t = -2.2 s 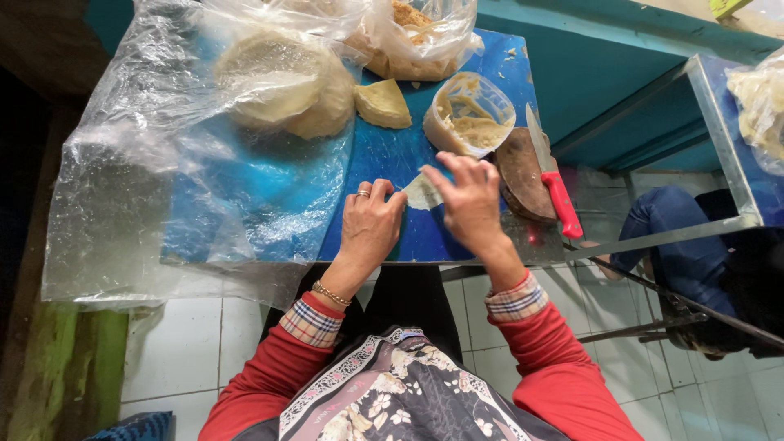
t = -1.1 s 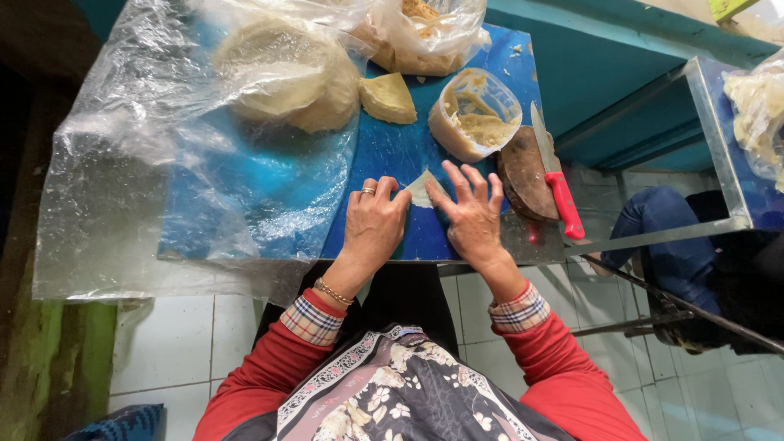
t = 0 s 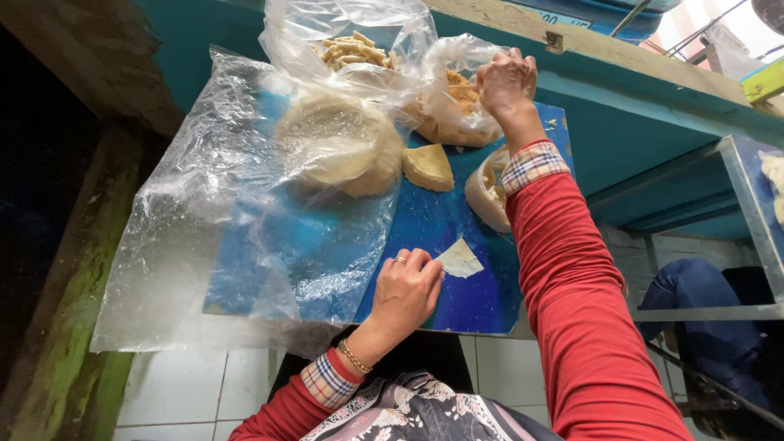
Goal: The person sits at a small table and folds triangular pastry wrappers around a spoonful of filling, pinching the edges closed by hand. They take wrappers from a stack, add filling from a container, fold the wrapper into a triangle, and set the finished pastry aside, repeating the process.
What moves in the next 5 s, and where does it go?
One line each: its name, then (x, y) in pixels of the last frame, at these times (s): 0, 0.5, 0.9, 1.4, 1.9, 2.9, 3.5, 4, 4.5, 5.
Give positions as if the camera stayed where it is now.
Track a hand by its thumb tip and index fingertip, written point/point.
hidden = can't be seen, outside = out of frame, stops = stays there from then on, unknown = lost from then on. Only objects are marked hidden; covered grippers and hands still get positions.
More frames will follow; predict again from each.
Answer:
small plastic spoon: hidden (490, 105) (492, 107) (489, 202) (472, 248) (518, 122) hidden hidden hidden hidden
left hand: (441, 274)/(436, 273) (441, 275)/(437, 271) (438, 267)/(433, 266) (432, 257)/(433, 252) (439, 260)/(452, 253) (434, 260)/(437, 253) (438, 261)/(430, 257) (439, 253)/(435, 250) (447, 267)/(447, 259) (443, 269)/(440, 268)
right hand: (478, 82)/(484, 85) (509, 97)/(507, 101) (514, 103)/(510, 109) (520, 206)/(518, 205) (497, 253)/(498, 248) (549, 136)/(539, 138) (481, 248)/(485, 245) (459, 260)/(468, 253) (455, 273)/(462, 251) (450, 268)/(454, 266)

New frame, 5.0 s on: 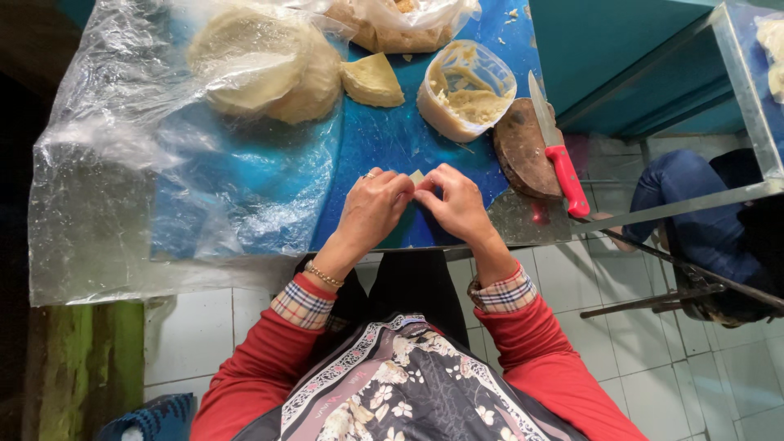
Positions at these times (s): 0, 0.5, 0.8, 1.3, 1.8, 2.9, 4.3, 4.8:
small stack of triangular wrappers: (371, 80) (371, 80) (371, 80) (371, 80) (371, 80) (371, 80) (383, 150) (384, 149)
left hand: (410, 192)/(406, 192) (410, 187)/(405, 187) (411, 203)/(406, 203) (411, 192)/(406, 191) (412, 195)/(409, 187) (393, 171)/(394, 154) (366, 178)/(373, 163) (380, 192)/(390, 164)
right hand: (419, 191)/(423, 189) (420, 198)/(418, 189) (418, 199)/(423, 197) (418, 198)/(421, 192) (421, 194)/(425, 188) (362, 29)/(367, 22) (398, 169)/(395, 159) (395, 147)/(399, 143)

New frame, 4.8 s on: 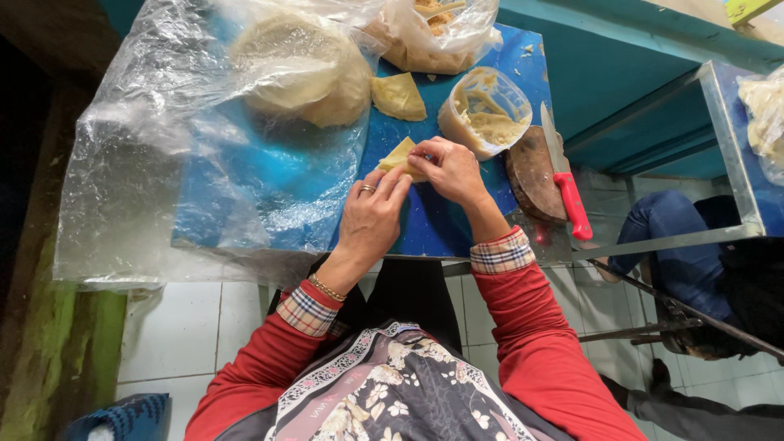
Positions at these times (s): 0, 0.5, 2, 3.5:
thin triangular pastry wrapper: hidden hidden (427, 198) (408, 219)
left hand: (394, 201)/(405, 176) (388, 197)/(397, 180) (395, 202)/(403, 194) (380, 209)/(396, 188)
right hand: (409, 160)/(412, 156) (406, 167)/(407, 162) (437, 204)/(437, 198) (433, 228)/(425, 216)

